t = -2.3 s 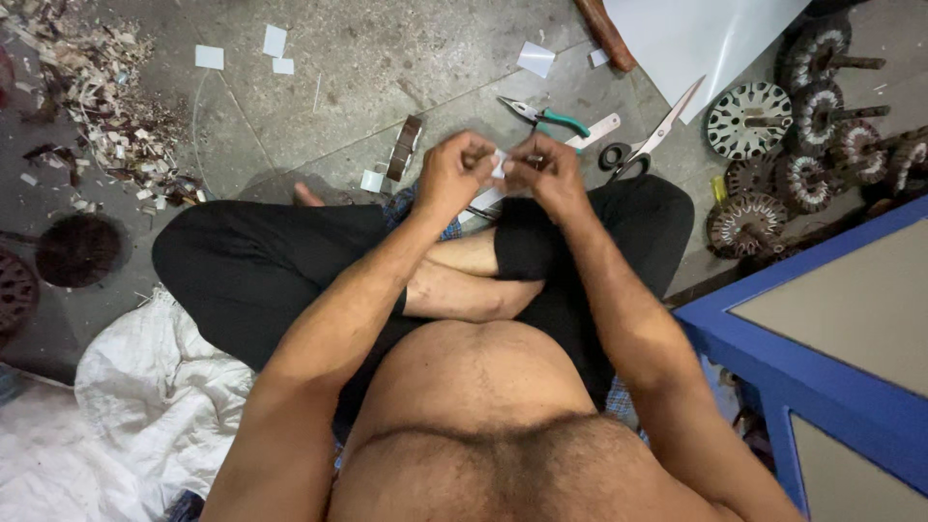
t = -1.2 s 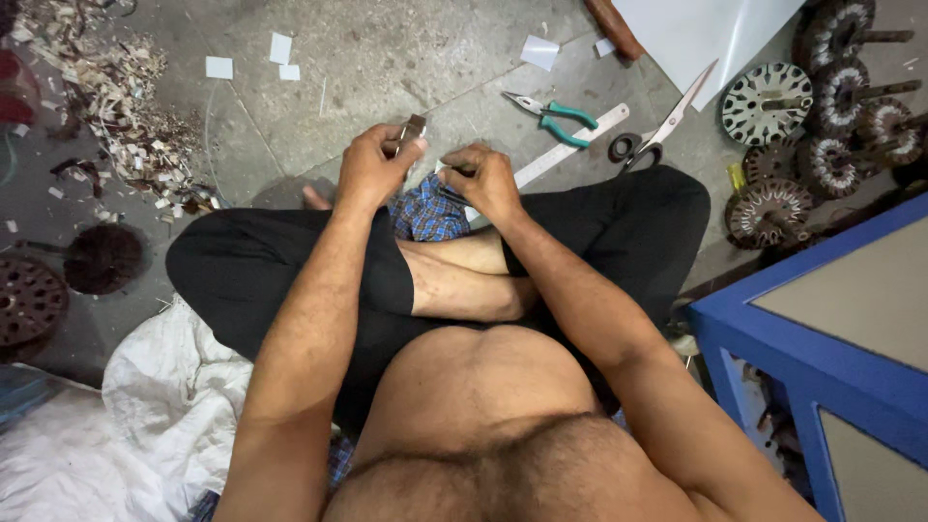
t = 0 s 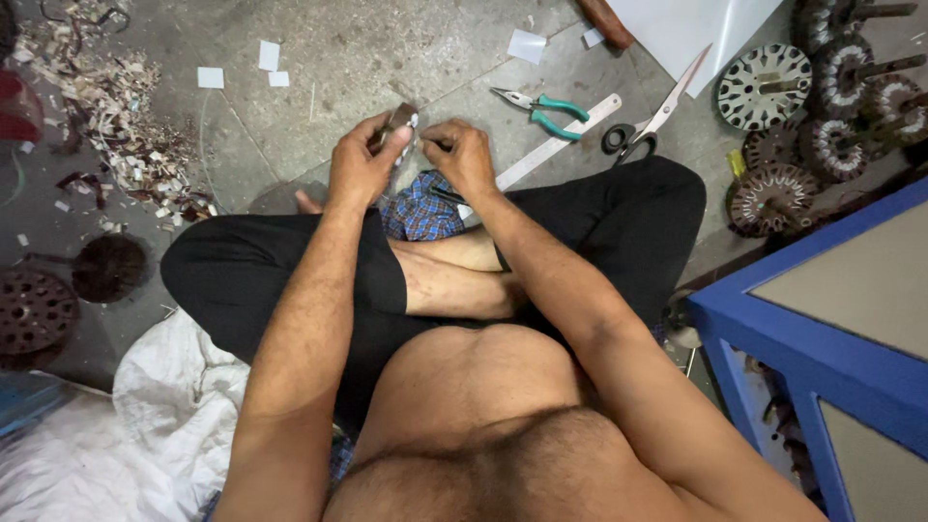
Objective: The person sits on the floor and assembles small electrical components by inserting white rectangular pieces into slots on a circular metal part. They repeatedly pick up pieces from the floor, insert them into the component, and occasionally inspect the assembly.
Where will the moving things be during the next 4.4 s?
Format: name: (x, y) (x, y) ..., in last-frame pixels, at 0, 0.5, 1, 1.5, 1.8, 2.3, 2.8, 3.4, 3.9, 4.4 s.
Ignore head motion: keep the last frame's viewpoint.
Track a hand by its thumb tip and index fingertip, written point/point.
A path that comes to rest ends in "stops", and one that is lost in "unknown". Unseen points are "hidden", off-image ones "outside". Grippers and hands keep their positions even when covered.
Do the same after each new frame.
round slotted metal stator core: (400, 129) (405, 132) (407, 132) (407, 130) (407, 132) (408, 128) (398, 141) stops
left hand: (402, 132)/(391, 116) (403, 126)/(395, 118) (405, 126)/(398, 120) (406, 125)/(387, 115) (406, 125)/(389, 117) (409, 122)/(390, 116) (380, 121)/(382, 115) (386, 148)/(381, 133) stops

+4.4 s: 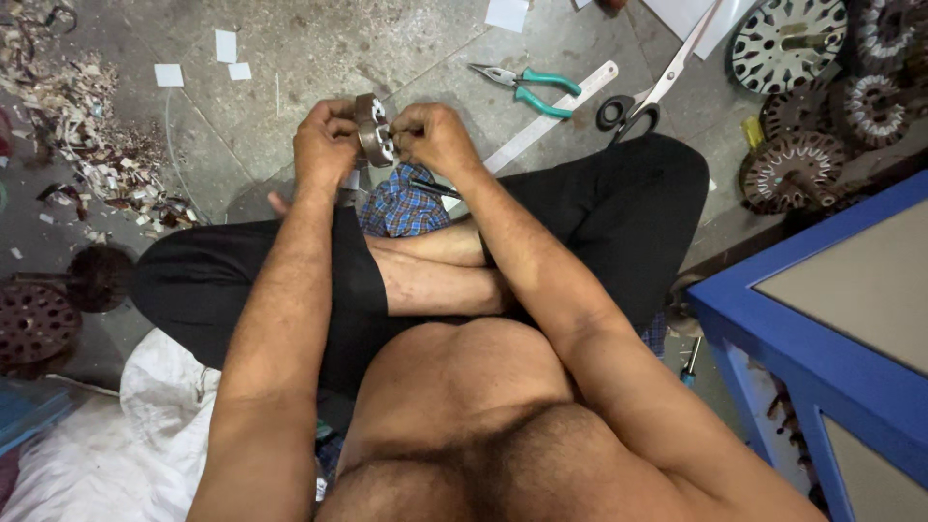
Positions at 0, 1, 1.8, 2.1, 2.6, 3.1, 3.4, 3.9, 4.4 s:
round slotted metal stator core: (374, 129) (377, 129) (375, 129) (374, 126) (374, 120) (373, 123) (373, 126) (362, 113) (357, 69)
left hand: (358, 133)/(354, 110) (371, 134)/(371, 104) (352, 134)/(368, 104) (361, 127)/(365, 103) (352, 130)/(354, 96) (390, 170)/(356, 101) (387, 170)/(353, 98) (382, 145)/(342, 88) (353, 97)/(328, 74)
right hand: (399, 139)/(395, 134) (394, 122)/(398, 129) (393, 123)/(397, 131) (390, 122)/(394, 129) (395, 122)/(398, 128) (394, 136)/(391, 129) (397, 141)/(391, 136) (410, 145)/(389, 124) (370, 123)/(374, 107)

